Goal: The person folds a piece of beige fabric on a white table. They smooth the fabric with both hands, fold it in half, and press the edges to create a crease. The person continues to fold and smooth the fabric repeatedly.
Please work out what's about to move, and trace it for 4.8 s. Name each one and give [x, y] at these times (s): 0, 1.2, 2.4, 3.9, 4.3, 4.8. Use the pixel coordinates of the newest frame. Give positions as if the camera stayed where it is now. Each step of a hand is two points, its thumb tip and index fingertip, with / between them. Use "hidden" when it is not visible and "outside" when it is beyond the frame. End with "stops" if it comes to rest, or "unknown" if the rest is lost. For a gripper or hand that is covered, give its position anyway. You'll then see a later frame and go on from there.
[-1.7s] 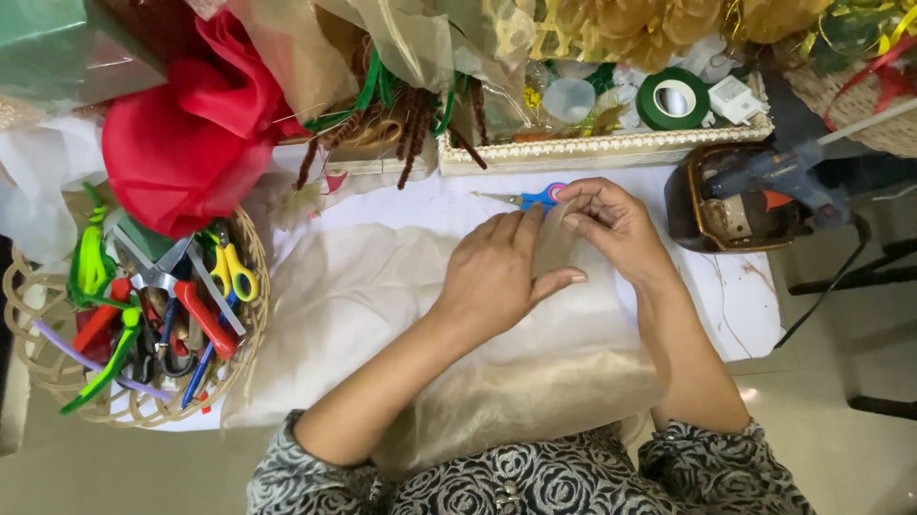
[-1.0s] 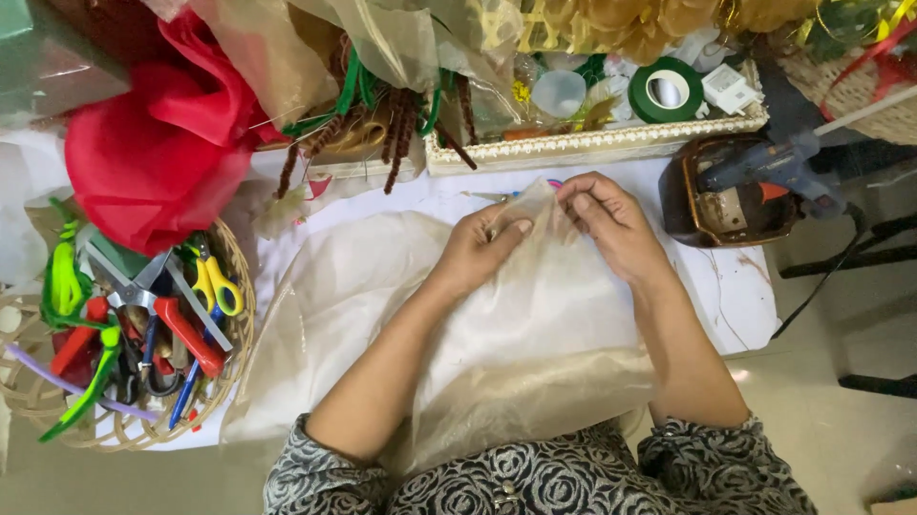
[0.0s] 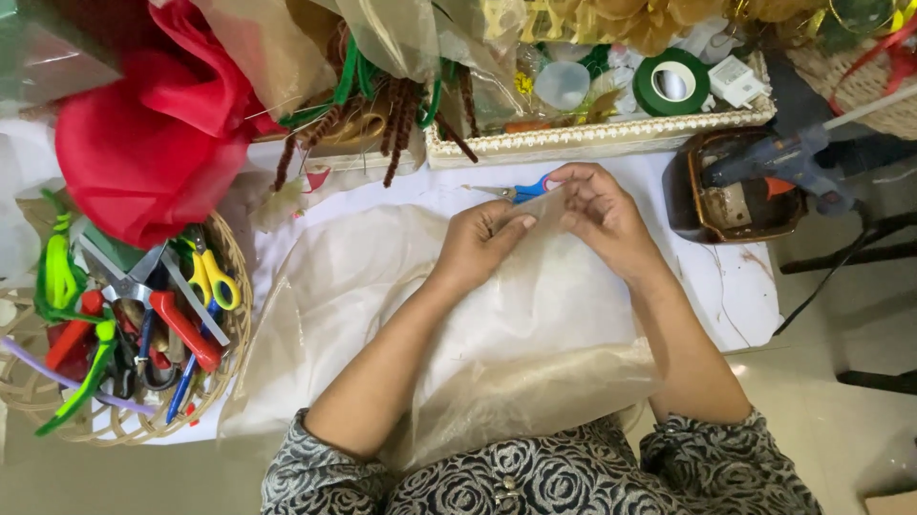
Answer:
sheer beige fabric: [480, 329] [475, 334] [473, 325] [498, 318] [476, 324] [476, 324]
left hand: [527, 220]/[530, 222] [522, 217]/[524, 211] [494, 209]/[494, 205] [454, 258]/[454, 239] [392, 275]/[399, 266] [331, 328]/[340, 305]
right hand: [557, 214]/[555, 169] [557, 214]/[558, 174] [569, 162]/[563, 157] [608, 141]/[599, 138] [611, 143]/[605, 140] [612, 145]/[607, 139]

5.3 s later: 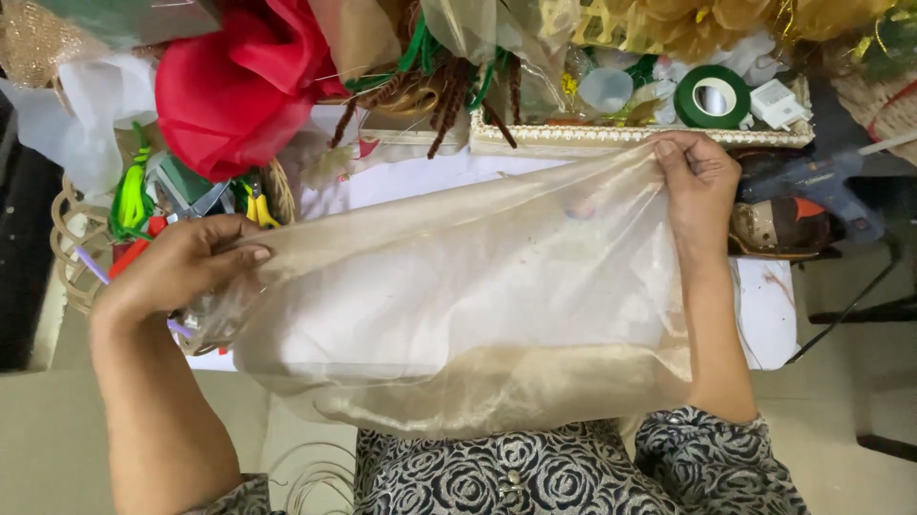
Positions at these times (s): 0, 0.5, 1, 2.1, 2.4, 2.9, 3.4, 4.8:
sheer beige fabric: [458, 298] [436, 295] [442, 293] [440, 314] [463, 306] [477, 304] [477, 306] [477, 297]
left hand: [263, 255]/[268, 263] [221, 223]/[239, 205] [224, 247]/[235, 228] [300, 221]/[306, 207] [451, 237]/[439, 210] [446, 212]/[432, 197] [448, 205]/[451, 199] [419, 195]/[423, 192]
right hand: [659, 141]/[655, 137] [653, 143]/[646, 139] [648, 147]/[645, 142] [617, 179]/[608, 173] [627, 171]/[617, 166] [635, 170]/[626, 164] [638, 163]/[631, 158] [628, 159]/[624, 150]

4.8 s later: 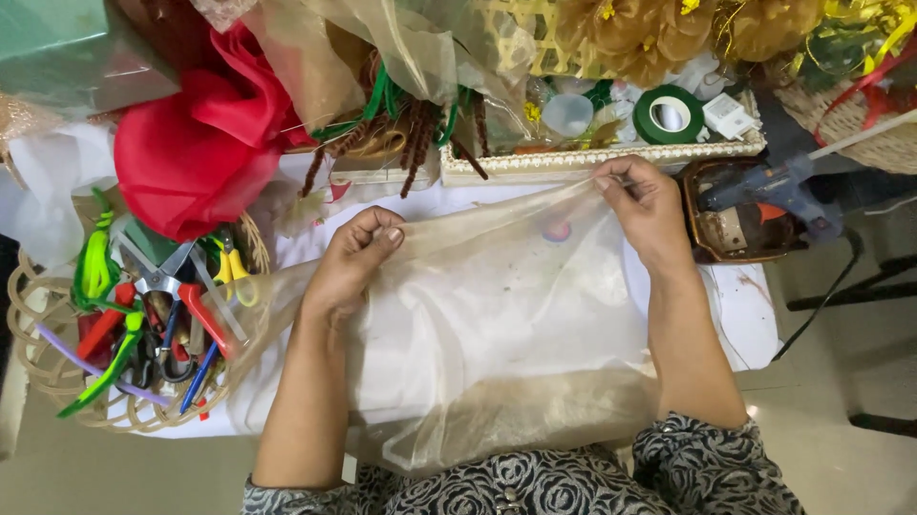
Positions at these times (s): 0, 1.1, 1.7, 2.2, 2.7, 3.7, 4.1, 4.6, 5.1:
left hand: [398, 231]/[401, 228] [396, 237]/[410, 217] [452, 227]/[425, 229] [454, 231]/[436, 218] [445, 230]/[452, 214] [451, 226]/[462, 207] [466, 224]/[476, 206] [480, 229]/[480, 223] [496, 240]/[496, 235]
right hand: [598, 179]/[594, 172] [591, 191]/[591, 169] [589, 196]/[590, 176] [601, 188]/[604, 160] [603, 184]/[606, 160] [556, 224]/[552, 204] [545, 227]/[543, 211] [547, 214]/[533, 193] [522, 249]/[516, 207]

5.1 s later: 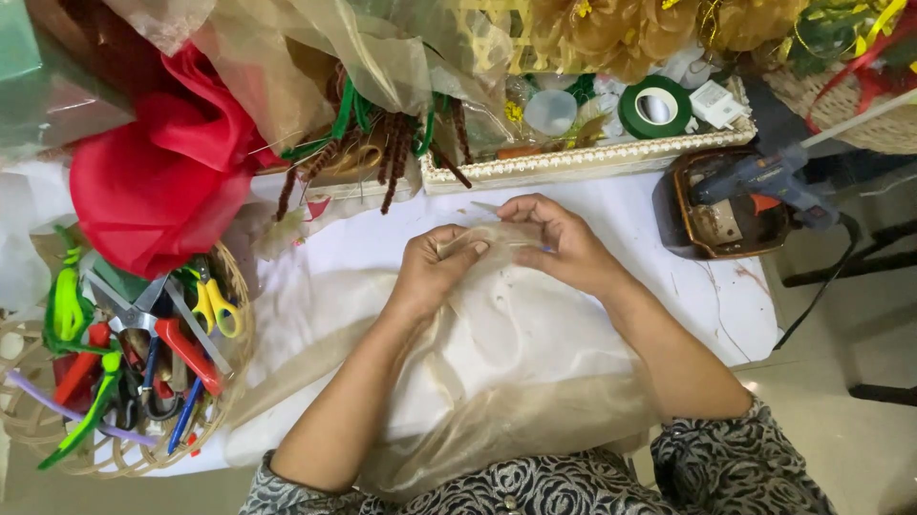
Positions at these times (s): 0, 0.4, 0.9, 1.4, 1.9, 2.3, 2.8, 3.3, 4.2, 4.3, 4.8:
sheer beige fabric: [456, 358] [456, 358] [462, 358] [466, 357] [462, 350] [464, 352] [464, 354] [468, 352] [465, 347] [466, 346] [475, 342]
left hand: [486, 248]/[486, 242] [490, 245]/[493, 240] [497, 253]/[516, 229] [491, 251]/[519, 233] [484, 248]/[515, 224] [496, 257]/[527, 245] [492, 254]/[517, 234] [486, 248]/[506, 215] [462, 233]/[464, 213] [461, 234]/[463, 212] [452, 225]/[459, 212]
right hand: [513, 256]/[504, 212] [517, 230]/[509, 218] [530, 222]/[525, 209] [532, 216]/[525, 209] [529, 235]/[521, 192] [528, 221]/[525, 213] [526, 242]/[521, 200] [535, 232]/[524, 204] [557, 191]/[555, 192] [560, 191]/[559, 189] [578, 181]/[579, 177]

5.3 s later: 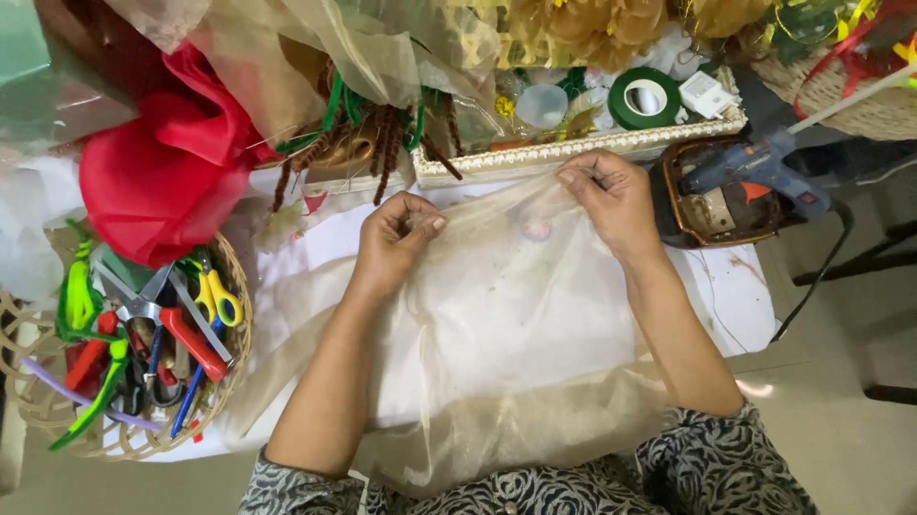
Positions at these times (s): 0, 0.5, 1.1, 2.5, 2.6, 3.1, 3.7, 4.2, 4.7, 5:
sheer beige fabric: [466, 336] [456, 332] [456, 330] [458, 328] [457, 329] [454, 330] [456, 329] [450, 340] [440, 352] [434, 359]
left hand: [440, 222]/[436, 213] [437, 220]/[440, 203] [429, 215]/[432, 228] [425, 227]/[425, 212] [424, 226]/[424, 210] [427, 226]/[425, 220] [424, 230]/[424, 224] [406, 243]/[408, 240] [387, 257]/[385, 253] [376, 260]/[370, 254]
right hand: [566, 172]/[563, 169] [569, 171]/[567, 168] [566, 173]/[562, 174] [567, 176]/[561, 176] [565, 178]/[558, 179] [569, 180]/[562, 179] [575, 175]/[569, 173] [553, 203]/[545, 200] [537, 218]/[530, 216] [523, 238]/[520, 237]

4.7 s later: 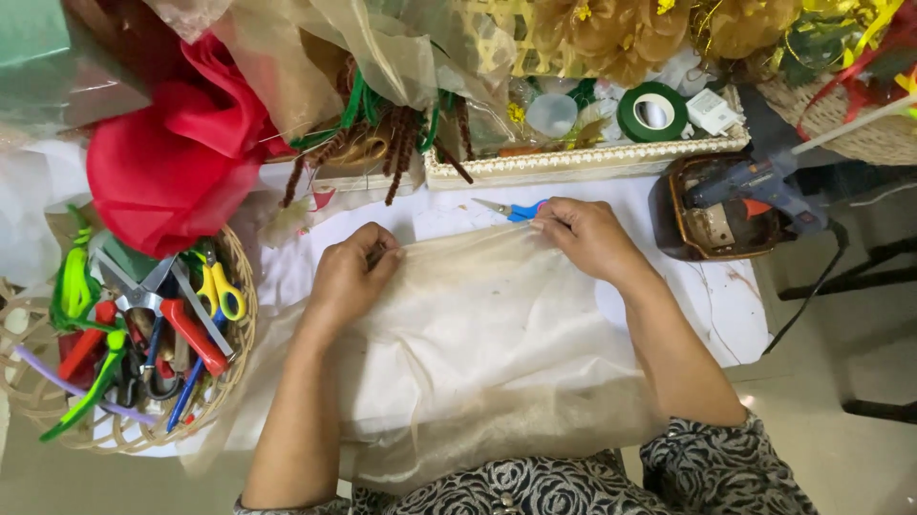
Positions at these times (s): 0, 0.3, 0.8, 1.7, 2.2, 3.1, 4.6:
left hand: [395, 258]/[393, 253] [383, 260]/[377, 253] [383, 264]/[387, 243] [399, 282]/[404, 273] [423, 285]/[420, 253] [480, 316]/[473, 246] [475, 319]/[482, 241]
right hand: [545, 225]/[538, 223] [530, 244]/[527, 243] [527, 246]/[529, 245] [520, 249]/[524, 248] [520, 251]/[525, 247] [524, 239]/[529, 239] [507, 293]/[515, 239]

